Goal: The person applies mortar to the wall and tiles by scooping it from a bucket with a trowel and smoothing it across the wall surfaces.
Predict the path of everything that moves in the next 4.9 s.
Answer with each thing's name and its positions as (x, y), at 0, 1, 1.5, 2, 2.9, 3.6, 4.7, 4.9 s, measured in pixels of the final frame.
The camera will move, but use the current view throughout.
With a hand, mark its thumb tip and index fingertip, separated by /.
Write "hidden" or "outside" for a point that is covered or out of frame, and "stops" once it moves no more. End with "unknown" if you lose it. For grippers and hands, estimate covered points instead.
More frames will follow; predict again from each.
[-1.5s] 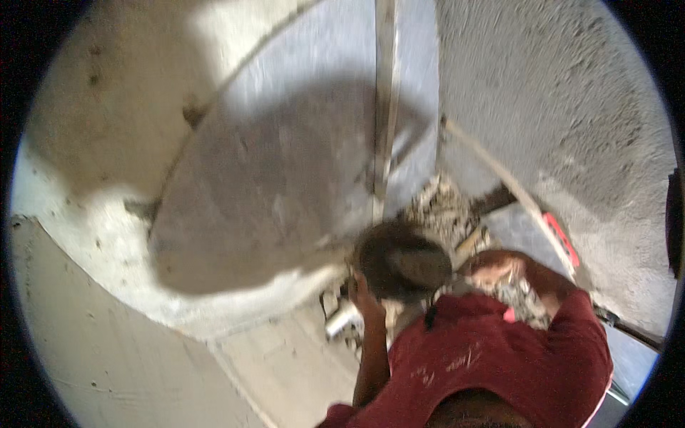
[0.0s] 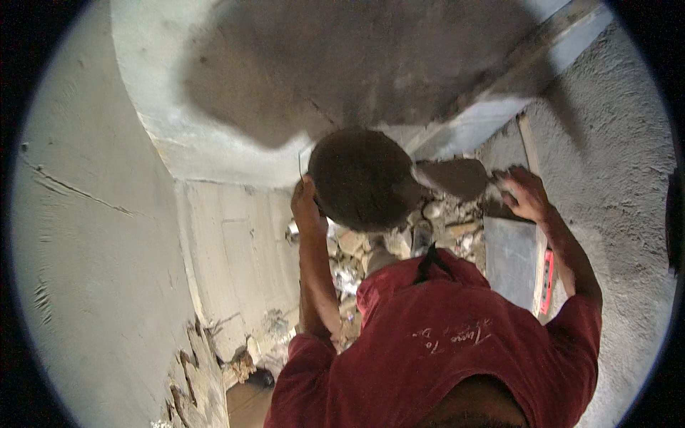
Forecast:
black mortar bucket: (362, 180) (350, 179) (326, 197) (305, 218) (353, 241) (359, 229) (351, 236) (348, 237)
wooden-handled trowel: (462, 179) (392, 183) (363, 216) (379, 161) (353, 41) outside outside outside
left hand: (306, 176)/(315, 171) (293, 162)/(303, 157) (261, 210)/(272, 198) (249, 247)/(258, 232) (306, 257)/(313, 255) (313, 242)/(320, 236) (307, 246)/(314, 241) (305, 248)/(311, 242)
right hand: (507, 192)/(498, 174) (425, 191)/(411, 177) (401, 224)/(389, 203) (423, 184)/(414, 159) (410, 79)/(408, 48) outside outside outside

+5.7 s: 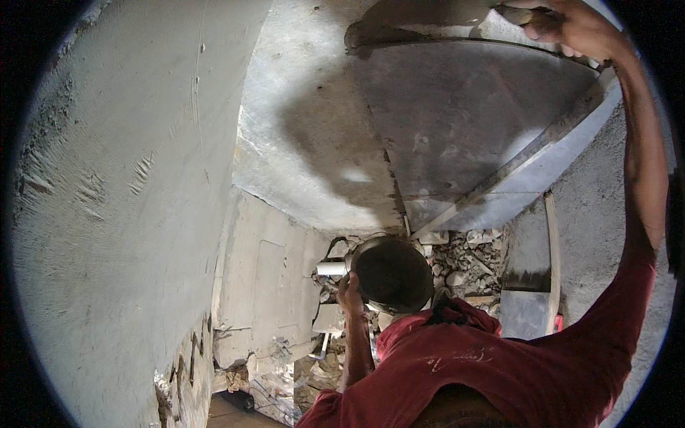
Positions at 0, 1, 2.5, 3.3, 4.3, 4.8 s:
black mortar bucket: (392, 275) (394, 271) (397, 269) (404, 239) (431, 214) (439, 213)
wooden-handled trowel: (449, 11) (418, 17) (483, 5) (438, 237) (454, 217) (513, 36)
left hand: (351, 272)/(356, 271) (360, 265)/(356, 265) (364, 259)/(358, 259) (368, 218)/(365, 215) (379, 196)/(386, 193) (393, 194)/(397, 194)
right hand: (539, 42)/(520, 19) (497, 59)/(481, 29) (545, 28)/(534, 15) (461, 243)/(454, 235) (483, 252)/(487, 234) (571, 107)/(568, 81)

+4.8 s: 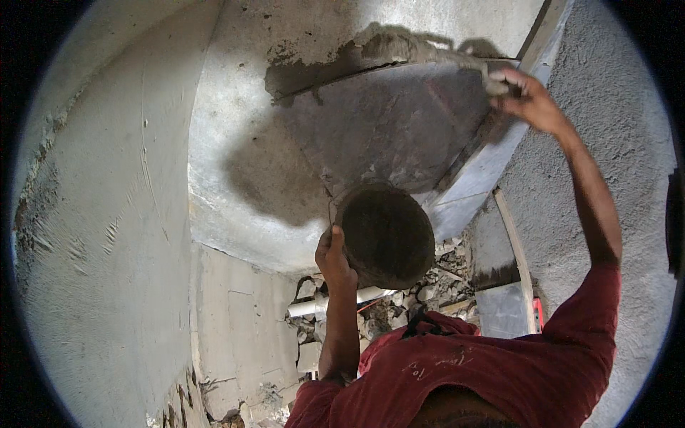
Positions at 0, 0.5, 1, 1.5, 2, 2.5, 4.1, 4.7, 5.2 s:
black mortar bucket: (384, 235) (378, 256) (375, 258) (380, 261) (369, 272) (371, 273) (387, 254) (382, 249) (378, 240)
wooden-handled trowel: (428, 51) (433, 41) (477, 15) (423, 11) (468, 43) (507, 27) hidden (390, 247) (396, 264)
left hand: (337, 226)/(341, 225) (334, 247)/(339, 244) (333, 252)/(338, 248) (336, 256)/(341, 252) (330, 268)/(334, 264) (333, 268)/(335, 266) (355, 237)/(354, 236) (350, 225)/(347, 224) (344, 221)/(342, 220)
right hand: (494, 104)/(488, 80) (491, 39)/(486, 23) (532, 42)/(531, 23) (484, 38)/(485, 21) (511, 45)/(501, 28) (560, 17)/(556, 12) (576, 110)/(578, 90) (421, 258)/(416, 244) (417, 273)/(410, 266)

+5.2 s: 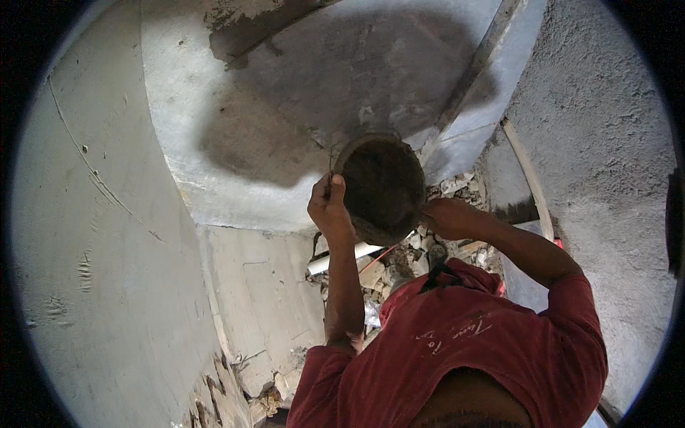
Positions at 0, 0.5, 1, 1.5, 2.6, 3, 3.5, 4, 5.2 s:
black mortar bucket: (379, 189) (389, 189) (394, 190) (388, 177) (374, 200) (376, 198) (385, 201) (382, 203) (370, 218)
wooden-handled trowel: (405, 212) (421, 191) (401, 218) (423, 180) outside (275, 5) outside outside outside
left hand: (338, 175)/(337, 173) (361, 166)/(353, 166) (357, 172)/(352, 172) (324, 173)/(331, 169) (325, 199)/(328, 194) (326, 198)/(331, 194) (335, 199)/(338, 196) (334, 204)/(337, 200) (325, 222)/(331, 218)
right hand: (429, 220)/(420, 213) (446, 201)/(433, 188) (430, 240)/(425, 222) (460, 213)/(463, 195) outside outside outside outside outside

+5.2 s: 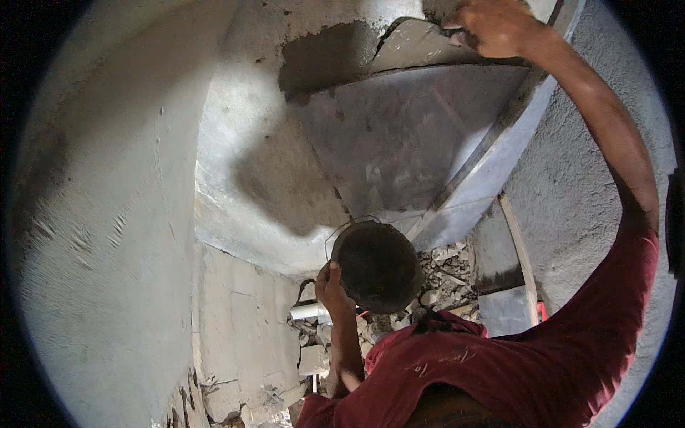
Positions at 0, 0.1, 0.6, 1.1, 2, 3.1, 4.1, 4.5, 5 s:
black mortar bucket: (376, 266) (374, 267) (365, 269) (367, 267) (369, 268) (386, 263) (389, 258) (394, 256) (392, 263)
wooden-handled trowel: (423, 45) (436, 37) (482, 38) (472, 36) (485, 45) (492, 45) (526, 44) (526, 42) (478, 147)
left hand: (334, 263)/(340, 261) (328, 265)/(336, 263) (323, 269)/(328, 265) (325, 264)/(331, 261) (327, 266)/(333, 264) (343, 258)/(348, 253) (346, 252)/(353, 251) (352, 250)/(359, 248) (349, 256)/(355, 255)
right hand: (488, 44)/(490, 40) (494, 31)/(494, 29) (526, 37)/(525, 33) (533, 49)/(529, 27) (530, 72)/(533, 55) (547, 55)/(535, 44) (543, 22)/(532, 8) (533, 2)/outside unknown

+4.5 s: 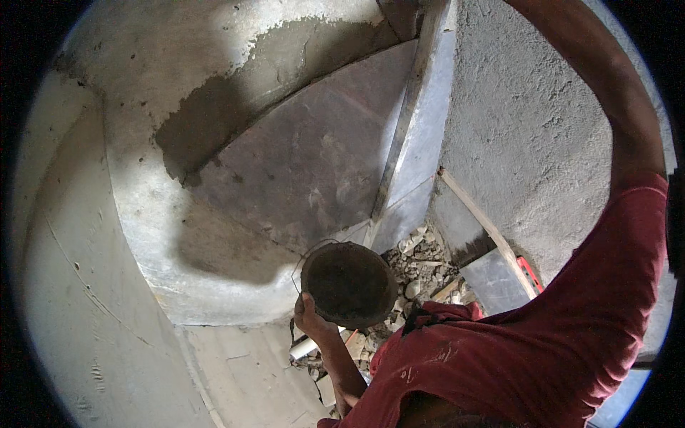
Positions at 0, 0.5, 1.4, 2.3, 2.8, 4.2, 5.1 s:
black mortar bucket: (348, 285) (350, 290) (322, 335) (294, 331) (294, 332) (356, 317) (383, 302)
wooden-handled trowel: (400, 15) (384, 151) (355, 312) (316, 326) (319, 331) (377, 322) (392, 304)
long metal straightedge: (405, 123) (405, 123) (396, 157) (448, 227) (473, 284) outside (553, 418)
left hand: (305, 296)/(312, 290) (306, 301)/(312, 296) (286, 350)/(288, 346) (256, 333)/(264, 332) (258, 328)/(267, 329) (320, 305)/(326, 301) (355, 289)/(358, 287)

